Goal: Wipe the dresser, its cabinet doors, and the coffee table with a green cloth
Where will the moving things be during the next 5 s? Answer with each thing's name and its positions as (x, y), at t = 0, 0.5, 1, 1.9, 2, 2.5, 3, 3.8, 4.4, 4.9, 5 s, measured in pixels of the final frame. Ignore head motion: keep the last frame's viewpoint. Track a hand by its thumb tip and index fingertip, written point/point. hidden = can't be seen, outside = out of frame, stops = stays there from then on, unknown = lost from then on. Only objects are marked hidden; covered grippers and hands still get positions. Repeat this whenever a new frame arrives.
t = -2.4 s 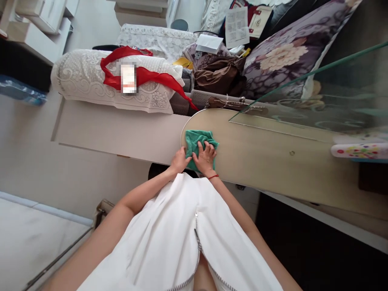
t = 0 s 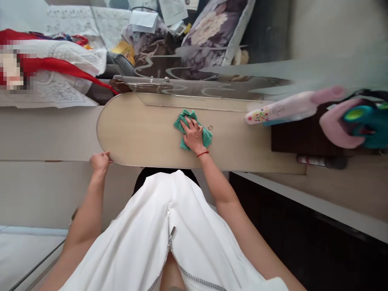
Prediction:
green cloth: (193, 129) (253, 152) (239, 155) (191, 151) (221, 151) (244, 146) (244, 148) (211, 143) (253, 144) (219, 137) (218, 137)
right hand: (185, 134)/(179, 122) (244, 154)/(246, 143) (230, 156)/(230, 143) (185, 156)/(179, 143) (213, 157)/(213, 143) (237, 153)/(237, 138) (237, 152)/(238, 138) (204, 152)/(193, 143) (245, 148)/(241, 136) (210, 145)/(204, 133) (209, 145)/(201, 135)

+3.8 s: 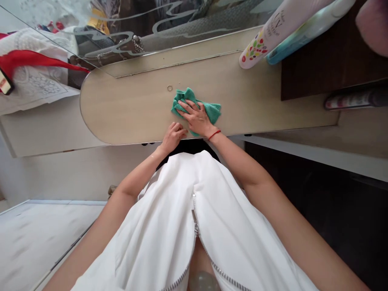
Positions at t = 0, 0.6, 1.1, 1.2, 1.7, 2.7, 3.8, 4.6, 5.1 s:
green cloth: (194, 107) (251, 98) (203, 98) (202, 98) (243, 98) (235, 103) hidden (281, 116) (286, 163)
spray can with gray cap: (356, 100) (356, 100) (356, 100) (356, 100) (356, 100) (356, 100) (356, 100) (356, 100) (375, 92)
left hand: (186, 133)/(186, 134) (189, 131)/(187, 136) (188, 131)/(186, 138) (189, 129)/(185, 137) (188, 130)/(187, 136) (188, 132)/(186, 139) (124, 145)/(138, 148) (256, 144)/(249, 148) (363, 114)/(363, 89)
right hand: (187, 119)/(175, 111) (240, 105)/(236, 90) (194, 110)/(186, 98) (192, 110)/(183, 100) (235, 110)/(227, 96) (231, 115)/(219, 103) unknown

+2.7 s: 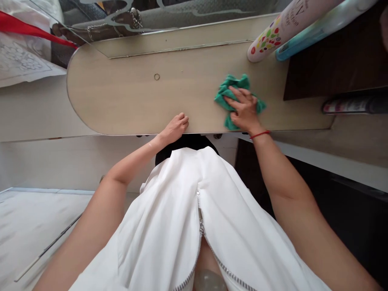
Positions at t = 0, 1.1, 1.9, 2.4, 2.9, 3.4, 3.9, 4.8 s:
green cloth: (238, 99) hidden (281, 116) (280, 163) (336, 111) (345, 111) (243, 132) hidden
spray can with gray cap: (356, 106) (356, 106) (356, 106) (373, 98) (303, 147) (270, 135) (277, 117) outside
left hand: (188, 126)/(184, 134) (119, 136)/(135, 141) (259, 143)/(250, 147) (358, 120)/(363, 94) (298, 155)/(321, 134) (283, 144)/(268, 128) (293, 131)/(270, 102) outside

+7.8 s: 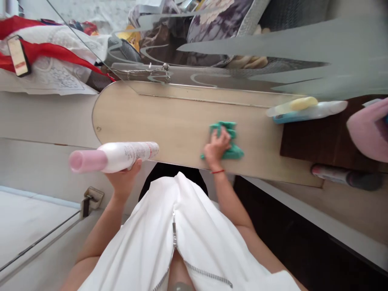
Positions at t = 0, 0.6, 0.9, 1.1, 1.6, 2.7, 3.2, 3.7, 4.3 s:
green cloth: (223, 140) (271, 157) (216, 152) (189, 154) (256, 148) (248, 159) (249, 142) (249, 125) (141, 118)
tall pink spray bottle: (116, 157) (112, 157) (110, 144) (116, 144) (139, 141) (254, 120) (312, 115) (308, 133) (308, 133)
left hand: (140, 156)/(119, 148) (146, 163)/(120, 141) (149, 155)/(115, 132) (164, 158)/(123, 126) (181, 155)/(147, 133) (273, 144)/(268, 118) (316, 135)/(322, 110) (245, 147)/(245, 148) (98, 139)/(93, 139)
right hand: (211, 144)/(211, 132) (264, 155)/(260, 145) (201, 152)/(196, 145) (172, 153)/(164, 146) (240, 146)/(246, 133) (227, 157)/(221, 150) unknown

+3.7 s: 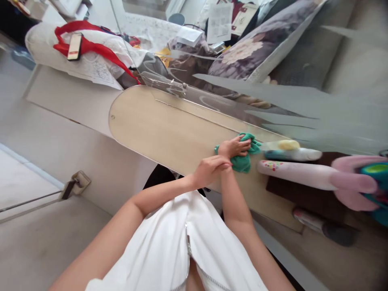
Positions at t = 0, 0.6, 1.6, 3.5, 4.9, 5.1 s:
green cloth: (242, 151) (151, 118) (114, 162) (143, 142) (107, 118) (135, 110)
left hand: (229, 165)/(230, 167) (109, 125)/(104, 123) (88, 134)/(87, 140) (91, 150)/(90, 149) (89, 159)/(88, 157) (94, 154)/(93, 152)
right hand: (232, 144)/(241, 135) (138, 118)/(139, 108) (121, 161)/(107, 161) (133, 142)/(135, 131) (108, 124)/(102, 117) (136, 115)/(131, 107)

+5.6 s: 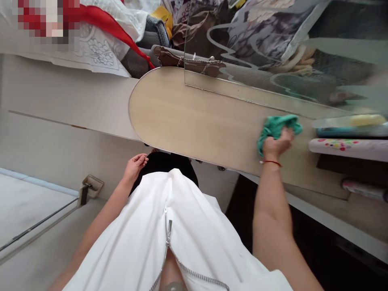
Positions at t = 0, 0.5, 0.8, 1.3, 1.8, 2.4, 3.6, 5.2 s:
green cloth: (278, 130) (173, 140) (301, 169) (200, 152) (333, 185) (263, 190) (306, 205) (252, 169)
small metal ring: hidden hidden hidden (241, 134) (270, 133) (300, 132) (300, 132) hidden
left hand: (146, 155)/(144, 155) (130, 146)/(127, 148) (165, 134)/(163, 133) (235, 132)/(241, 132) (284, 131)/(288, 134) (284, 159)/(286, 149) (239, 175)/(235, 156) (229, 155)/(229, 149)
right hand: (271, 133)/(279, 120) (175, 145)/(166, 139) (299, 168)/(300, 159) (194, 152)/(188, 151) (331, 188)/(341, 182) (269, 194)/(274, 185) (303, 206)/(309, 200) (247, 176)/(239, 164)

